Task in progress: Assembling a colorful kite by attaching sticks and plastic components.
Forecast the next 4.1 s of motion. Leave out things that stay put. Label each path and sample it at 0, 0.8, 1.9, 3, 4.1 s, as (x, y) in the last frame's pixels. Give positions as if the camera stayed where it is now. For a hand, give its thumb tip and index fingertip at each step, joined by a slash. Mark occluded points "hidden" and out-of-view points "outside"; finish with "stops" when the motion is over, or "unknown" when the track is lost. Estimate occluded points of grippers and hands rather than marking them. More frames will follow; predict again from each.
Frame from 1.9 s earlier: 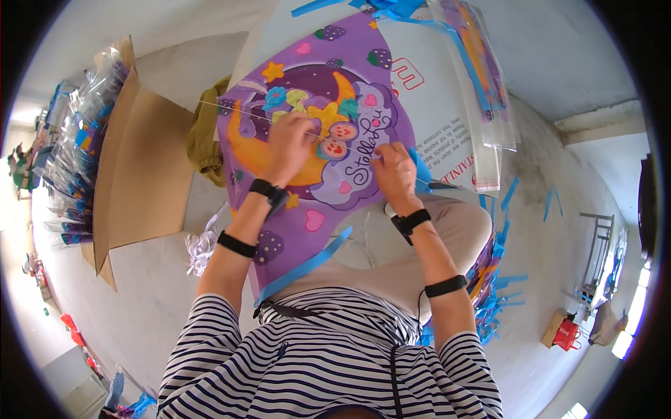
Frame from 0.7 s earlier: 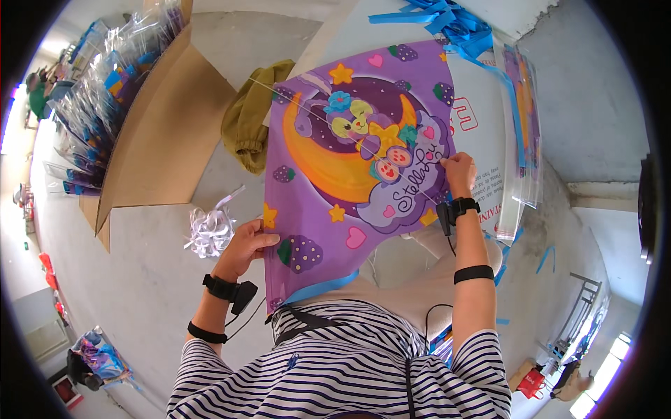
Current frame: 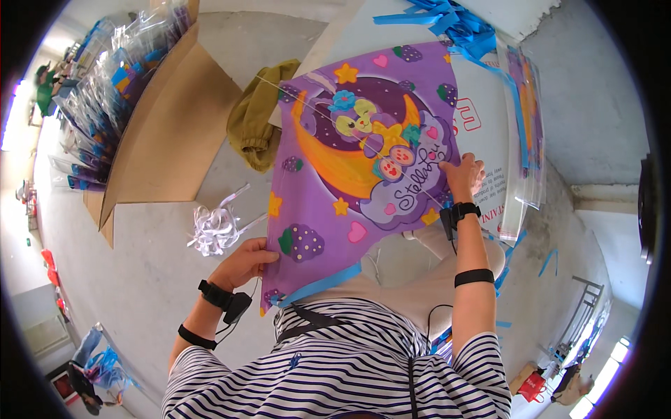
purple cartoon kite sail: (363, 153) (413, 135) (432, 164) (425, 164) (417, 161)
thin white kite stick: (369, 146) (418, 101) (428, 155) (420, 152) (407, 150)
left hand: (276, 258)/(286, 250) (376, 236)/(388, 231) (355, 171)/(362, 170) (330, 136)/(328, 133) (326, 134)/(327, 131)
right hand: (446, 166)/(466, 160) (509, 101)/(510, 98) (472, 269)/(473, 251) (399, 161)/(398, 147) (383, 142)/(383, 142)

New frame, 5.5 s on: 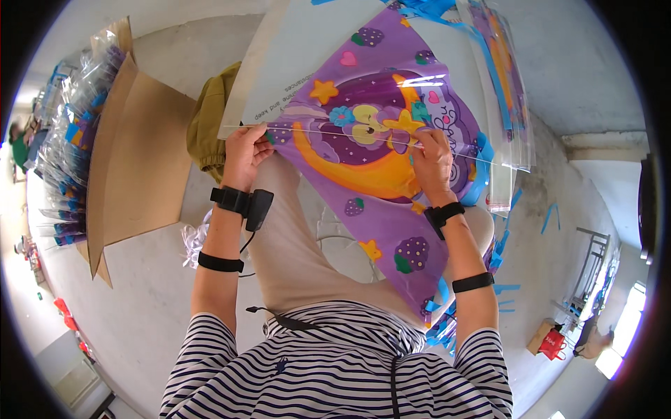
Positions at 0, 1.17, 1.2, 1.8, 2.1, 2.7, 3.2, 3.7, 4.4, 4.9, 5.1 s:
purple cartoon kite sail: (386, 141) (370, 124) stops
thin white kite stick: (377, 138) (367, 140) (366, 139) (364, 141) (364, 143) (362, 143) (357, 145) (360, 146) (367, 150) (367, 148) (361, 146)
left hand: (264, 123)/(263, 129) (246, 107)/(237, 105) (249, 106)/(238, 102) (340, 130)/(342, 128) (339, 129)/(341, 128) (337, 129)/(341, 128) (335, 129)/(338, 125) (339, 136)/(340, 135) (334, 135)/(335, 134) (301, 128)/(300, 124) (259, 134)/(254, 129)
right hand: (417, 148)/(414, 135) (404, 140)/(405, 137) (402, 142)/(404, 138) (387, 148)/(391, 139) (386, 149)/(390, 140) (379, 153)/(378, 149) (376, 151)/(375, 145) (383, 154)/(381, 145) (473, 175)/(477, 168) (455, 174)/(460, 169) (425, 171)/(428, 164)

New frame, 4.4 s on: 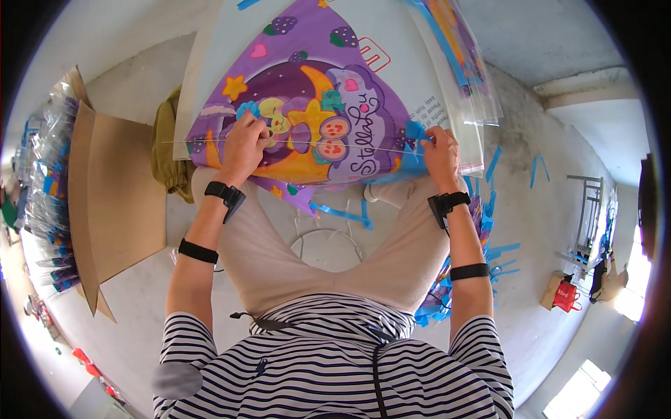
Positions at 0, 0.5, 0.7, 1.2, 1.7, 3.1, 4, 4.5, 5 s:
purple cartoon kite sail: (298, 124) (293, 121) (292, 121) (295, 119) (281, 117) (281, 111) (282, 120) (282, 123) (278, 120)
thin white kite stick: (299, 144) (296, 142) (289, 141) (289, 141) (275, 134) (284, 116) (276, 123) (279, 117) (275, 130)
left hand: (263, 137)/(262, 136) (229, 139)/(227, 135) (197, 154)/(191, 151) (197, 154)/(195, 154) (194, 148)/(191, 143) (170, 135)/(169, 127) (217, 146)/(214, 131) (203, 138)/(180, 125) (253, 159)/(233, 131)
right hand: (423, 143)/(427, 134) (400, 146)/(404, 139) (364, 151)/(364, 143) (300, 144)/(301, 139) (306, 134)/(306, 132) (315, 125)/(313, 121) (308, 132)/(304, 128) (280, 122)/(277, 118) (348, 86)/(364, 71)

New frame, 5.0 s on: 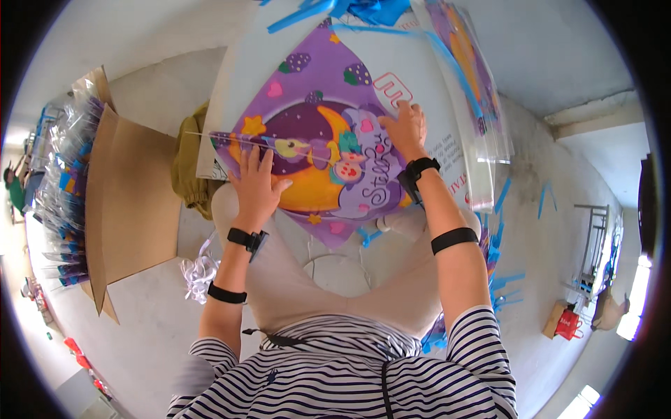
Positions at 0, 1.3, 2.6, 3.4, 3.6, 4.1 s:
purple cartoon kite sail: (312, 147) (328, 78) (343, 99) (341, 104) (347, 103) (342, 106)
thin white kite stick: (309, 156) (326, 65) (343, 99) (345, 104) (353, 103) (347, 101)
left hand: (285, 182)/(268, 152) (227, 82)/(211, 71) (341, 126)/(340, 102) (349, 137)/(353, 110) (355, 139)/(358, 111) (337, 132)/(329, 105)
right hand: (380, 119)/(397, 106) outside (408, 134)/(409, 131) (427, 162)/(432, 156) (462, 172)/(463, 167) (393, 137)/(396, 129)

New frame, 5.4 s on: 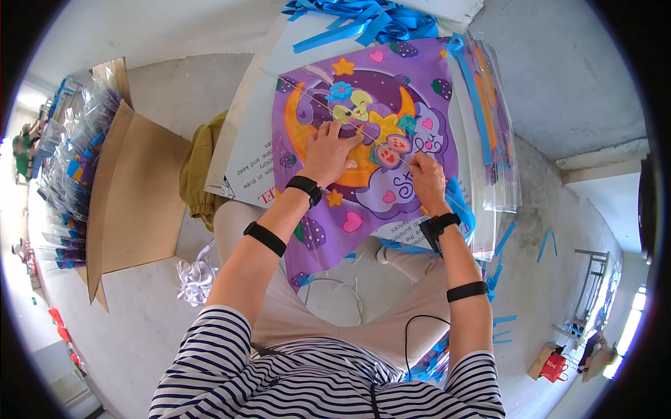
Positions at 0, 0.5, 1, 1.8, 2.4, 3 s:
left hand: (351, 166)/(360, 137) (365, 152)/(370, 139) (372, 147)/(373, 141) (377, 140)/(376, 138) (373, 140)/(372, 139) (307, 137)/(297, 127)
right hand: (412, 166)/(412, 163) (404, 178)/(405, 177) (386, 153)/(392, 147) (387, 156)/(393, 149) (386, 157)/(394, 150) (392, 156)/(398, 148)

